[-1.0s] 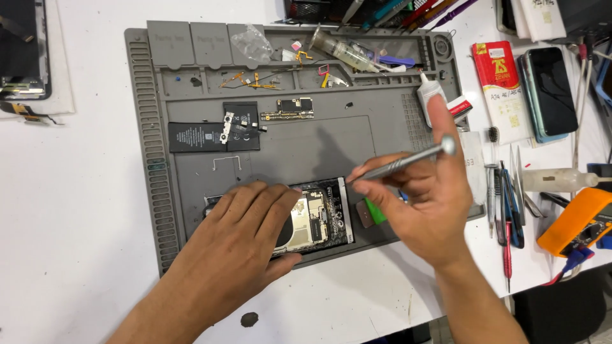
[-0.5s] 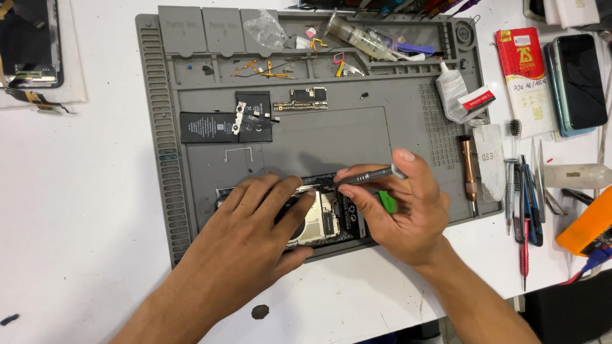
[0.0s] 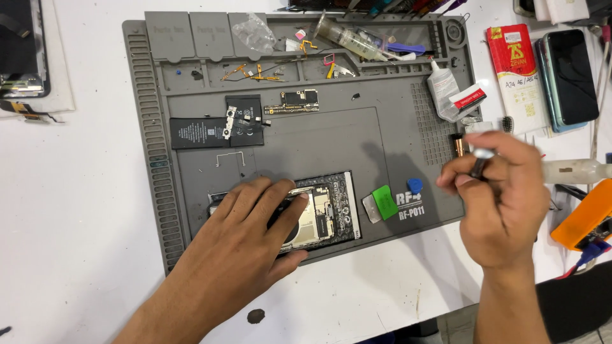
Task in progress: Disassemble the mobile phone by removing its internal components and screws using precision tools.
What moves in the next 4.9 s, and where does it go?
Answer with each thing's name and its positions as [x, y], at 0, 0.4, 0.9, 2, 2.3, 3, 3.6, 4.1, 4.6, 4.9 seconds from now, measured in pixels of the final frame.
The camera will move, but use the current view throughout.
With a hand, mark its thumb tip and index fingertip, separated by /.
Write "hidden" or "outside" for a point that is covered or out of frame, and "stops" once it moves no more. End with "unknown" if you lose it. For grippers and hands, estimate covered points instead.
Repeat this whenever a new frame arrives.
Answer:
opened phone chassis: [277, 219] [279, 219] [259, 225] [351, 189] [345, 175] [336, 178] [348, 184] [344, 186] [340, 193] [334, 190]
flat black battery slab with white edge: [344, 206] [344, 206] [344, 206] [364, 257] [354, 243] [353, 247] [358, 239] stops
gray precision screwdriver: [480, 164] hidden hidden hidden [512, 241] hidden hidden hidden hidden hidden
green and metal block: [380, 204] [389, 199] [408, 221] [487, 243] [474, 257] stops
blue opening pick: [415, 185] [421, 205] [427, 226] hidden hidden hidden hidden hidden hidden hidden
copper precision screwdriver: [459, 147] [459, 147] [459, 147] [459, 147] [459, 147] [485, 175] [494, 177] [500, 169] [492, 180] [498, 172]
glue tube with red label: [452, 94] [452, 94] [452, 94] [452, 94] [452, 94] [452, 94] [502, 94] [490, 91] stops
white ESD sleeve: [480, 130] [480, 130] [480, 130] [480, 130] [480, 130] [480, 130] [480, 130] [478, 171] [481, 159] [483, 148]
left hand: [303, 257]/[298, 201] [291, 259]/[289, 184] [253, 267]/[283, 184] [355, 278]/[370, 204] [347, 261]/[348, 189] [334, 270]/[378, 213] [335, 271]/[344, 201] [311, 273]/[398, 190] [325, 213]/[360, 199] [314, 240]/[366, 203]
right hand: [458, 175]/[468, 141] [386, 218]/[397, 189] [378, 231]/[394, 210] [470, 252]/[480, 236] [516, 229]/[514, 199] [482, 186]/[488, 175] [485, 113]/[520, 88] [474, 160]/[480, 147] [458, 178]/[478, 155] [471, 168]/[495, 148]

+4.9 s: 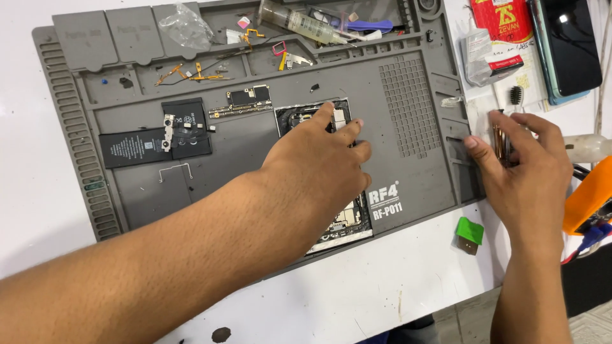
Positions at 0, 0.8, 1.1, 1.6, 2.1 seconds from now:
opened phone chassis: [323, 174] [316, 150] stops
gray precision screwdriver: hidden [415, 202] [424, 206] [413, 197] [399, 199]
copper precision screwdriver: [499, 141] [493, 129] stops
left hand: [305, 227]/[358, 185] [326, 225]/[381, 191] [345, 234]/[362, 185] [349, 225]/[362, 181] [352, 220]/[363, 180]
right hand: [469, 139]/[495, 115] [432, 210]/[454, 195] [442, 217]/[472, 204] [427, 199]/[443, 186] [400, 206]/[418, 196]

